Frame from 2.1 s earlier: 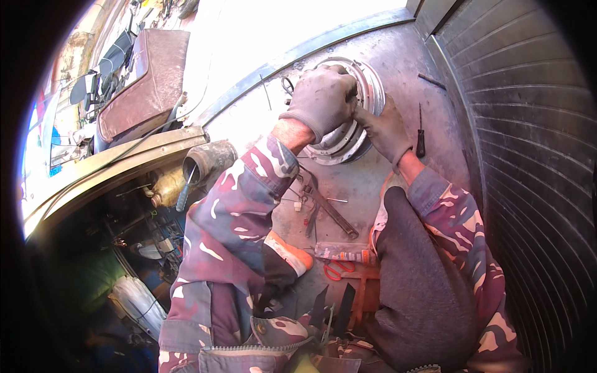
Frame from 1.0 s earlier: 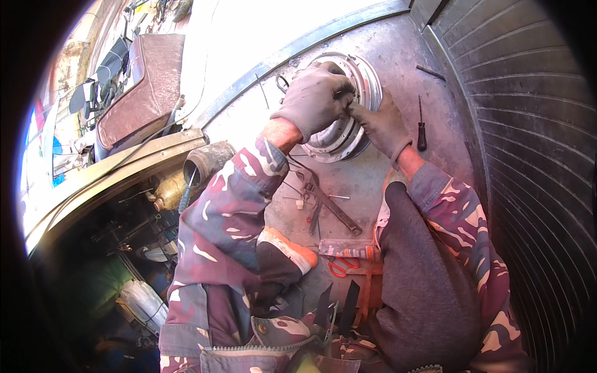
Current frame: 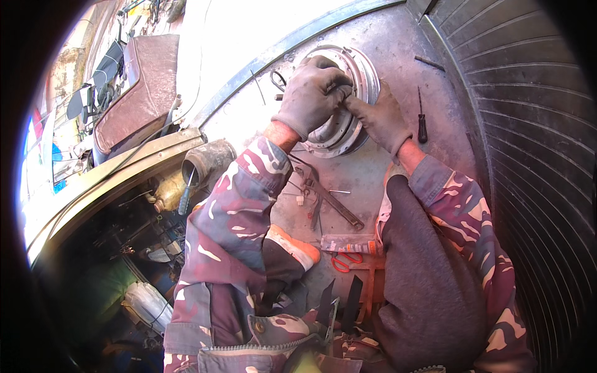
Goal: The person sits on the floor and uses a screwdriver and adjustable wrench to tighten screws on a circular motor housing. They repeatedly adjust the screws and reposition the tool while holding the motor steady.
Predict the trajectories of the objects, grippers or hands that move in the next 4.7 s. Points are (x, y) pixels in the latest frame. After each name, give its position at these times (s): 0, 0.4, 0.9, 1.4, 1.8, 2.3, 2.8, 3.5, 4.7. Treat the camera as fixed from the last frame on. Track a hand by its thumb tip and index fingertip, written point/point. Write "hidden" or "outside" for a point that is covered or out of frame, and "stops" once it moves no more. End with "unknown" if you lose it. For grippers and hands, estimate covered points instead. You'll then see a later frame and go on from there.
thin silver hex key: (340, 192) (340, 192) (340, 192) (340, 192) (340, 192) (340, 192) (340, 192) (342, 185) (330, 101)
left hand: (344, 89)/(346, 81) (346, 100)/(348, 86) (349, 119)/(348, 87) (345, 120)/(351, 85) (344, 125)/(353, 90) (337, 116)/(329, 84) (333, 192)/(331, 190) (338, 189)/(336, 184) (318, 98)/(326, 90)

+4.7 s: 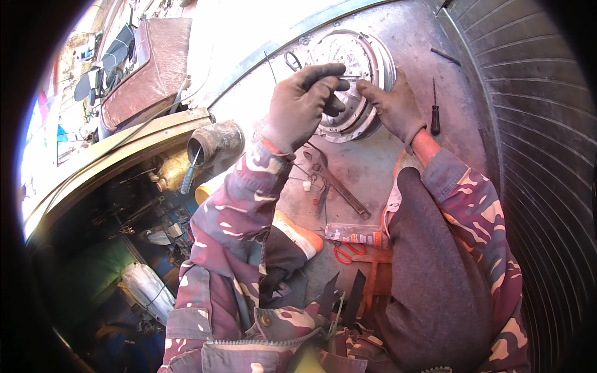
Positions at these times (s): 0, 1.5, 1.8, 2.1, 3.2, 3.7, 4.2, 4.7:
thin silver hex key: (347, 77) (359, 71) (361, 70) (362, 75) (356, 75) (362, 76) (360, 78) (356, 73)
left hand: (333, 79)/(341, 72) (347, 69)/(340, 70) (347, 73)/(343, 71) (342, 85)/(347, 76) (330, 68)/(334, 102) (342, 67)/(344, 91) (338, 91)/(344, 79) (338, 77)/(333, 93)

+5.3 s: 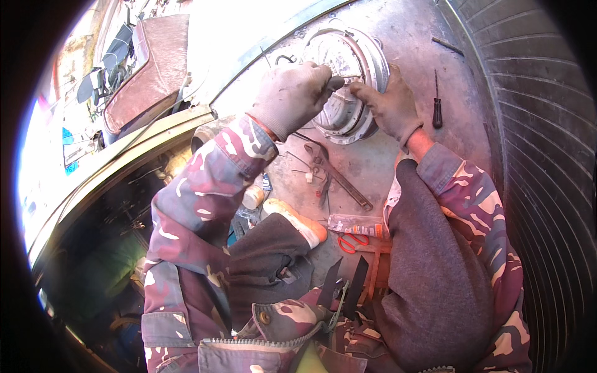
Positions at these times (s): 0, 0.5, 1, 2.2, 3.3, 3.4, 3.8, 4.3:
thin silver hex key: (347, 77) (340, 78) (346, 81) (357, 84) (358, 86) (356, 89) (345, 90) (345, 92)
left hand: (340, 81)/(321, 85) (324, 62)/(319, 89) (332, 69)/(339, 99) (354, 92)/(340, 89) (344, 93)/(339, 99) (344, 99)/(335, 98) (352, 93)/(330, 83) (324, 76)/(335, 106)
right hand: (352, 86)/(375, 71) (355, 86)/(377, 70) (354, 87)/(375, 73) (361, 88)/(389, 74) (357, 92)/(388, 77) stops

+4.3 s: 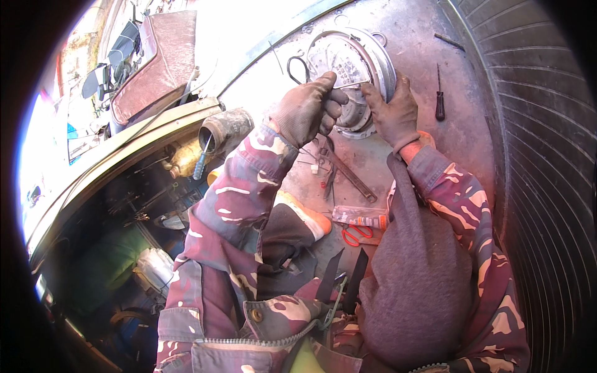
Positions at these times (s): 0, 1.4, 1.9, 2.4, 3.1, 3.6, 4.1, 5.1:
round silver hub motor with cable: (351, 82) (351, 82) (351, 83) (350, 82) (351, 82) (353, 81) (353, 81) (369, 69)
left hand: (330, 71)/(340, 100) (344, 76)/(350, 106) (348, 98)/(328, 96) (328, 83)/(338, 116) (351, 85)/(335, 87) (350, 79)/(342, 74) (321, 139)/(327, 144) (345, 174)/(341, 176)
right hand: (363, 88)/(390, 74) (362, 88)/(389, 72) (361, 89)/(389, 72) (362, 89)/(389, 72) (361, 88)/(387, 71) (364, 83)/(389, 69) (371, 76)/(393, 66) (382, 32)/(403, 38)

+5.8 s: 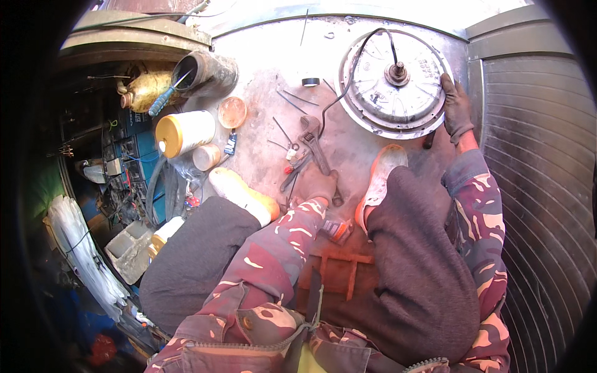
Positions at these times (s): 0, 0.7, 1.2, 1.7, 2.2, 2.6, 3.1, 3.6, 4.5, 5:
adjustable wrench: (319, 157) (268, 122) (386, 89) (378, 84) (390, 76) (381, 80) (377, 77) (410, 76) (424, 65) (422, 63)
left hand: (335, 174)/(315, 168) (283, 131)/(283, 124) (374, 124)/(367, 106) (367, 118)/(359, 105) (375, 117)/(367, 99) (369, 118)/(361, 104) (364, 120)/(359, 108) (375, 110)/(375, 91) (384, 100)/(379, 86) (383, 97)/(377, 87)

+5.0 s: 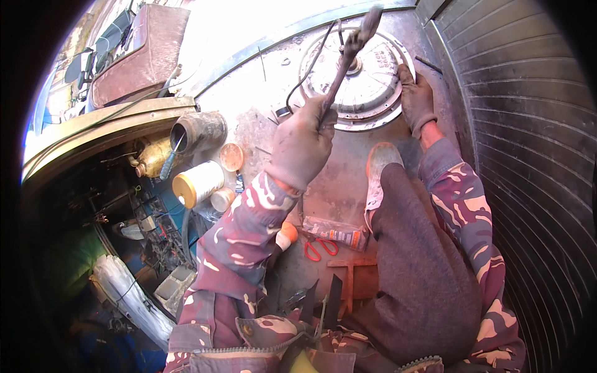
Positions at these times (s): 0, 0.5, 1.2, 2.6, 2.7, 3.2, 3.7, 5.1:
round silver hub motor with cable: (356, 77) (356, 82) (362, 91) (364, 90) (364, 90) (362, 92) (360, 91) (361, 106)
adjustable wrench: (340, 75) (304, 118) (321, 96) (322, 116) (324, 114) (338, 109) (334, 108) (317, 111)
left hand: (331, 116)/(326, 108) (306, 154)/(307, 149) (317, 129)/(313, 134) (309, 153)/(308, 143) (308, 150)/(307, 139) (306, 130)/(306, 118) (303, 131)/(301, 120) (294, 139)/(296, 132)
right hand: (399, 65)/(399, 70) (401, 64)/(395, 66) (401, 61)/(394, 62) (403, 59)/(393, 62) (403, 59)/(394, 61) (399, 57)/(391, 61) (396, 57)/(389, 61) (384, 67)/(383, 56)

